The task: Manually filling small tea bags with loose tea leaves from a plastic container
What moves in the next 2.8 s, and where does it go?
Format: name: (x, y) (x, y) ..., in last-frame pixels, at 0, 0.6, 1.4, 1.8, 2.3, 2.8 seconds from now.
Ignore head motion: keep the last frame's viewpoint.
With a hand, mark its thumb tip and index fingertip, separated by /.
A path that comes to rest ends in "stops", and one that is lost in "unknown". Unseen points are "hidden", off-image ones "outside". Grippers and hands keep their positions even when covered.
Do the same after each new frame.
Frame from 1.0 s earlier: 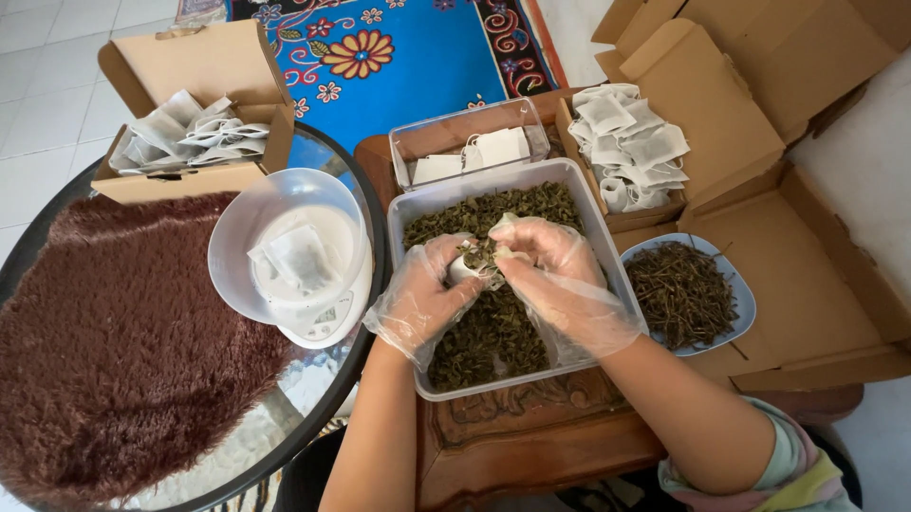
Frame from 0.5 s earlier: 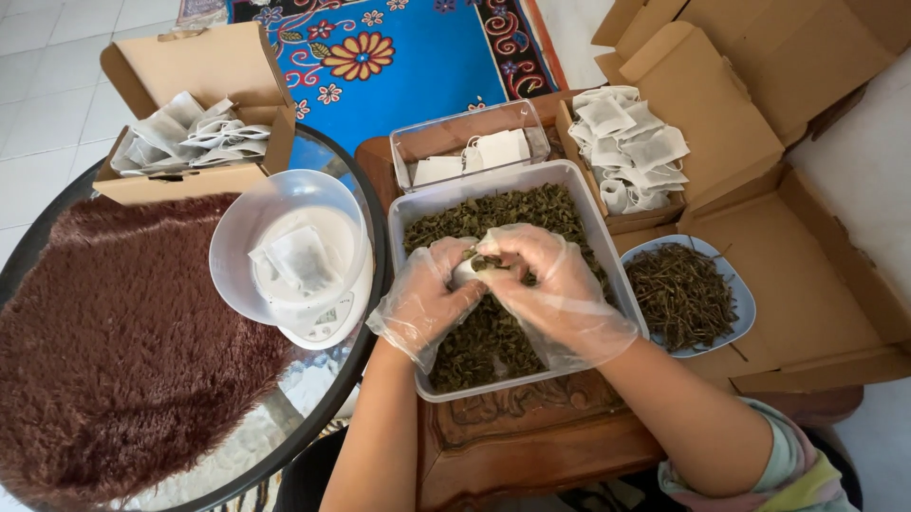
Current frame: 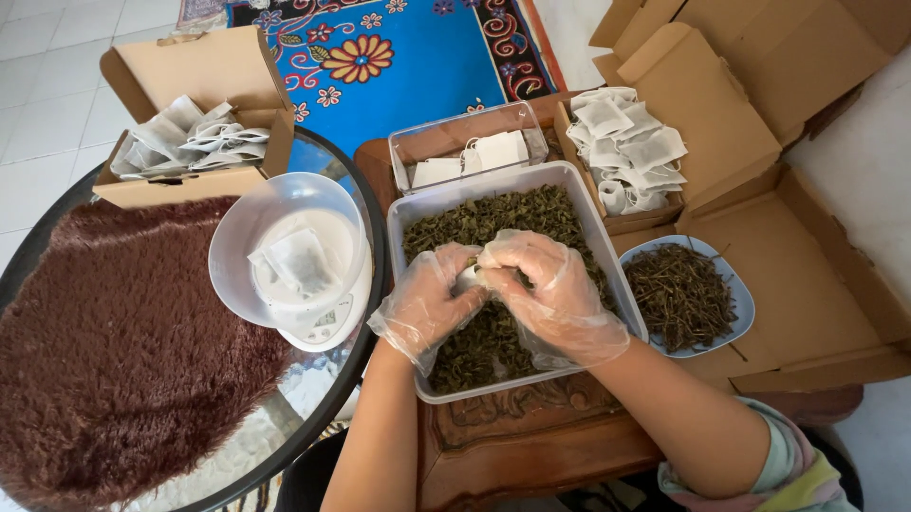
left hand: (488, 291)/(488, 264) (484, 286)/(486, 256) (483, 272)/(478, 246) (486, 280)/(483, 248) (483, 294)/(486, 266) (473, 288)/(481, 228)
right hand: (479, 270)/(475, 263) (482, 274)/(477, 270) (500, 261)/(493, 242) (483, 272)/(477, 262) (482, 273)/(482, 268) (482, 278)/(472, 254)

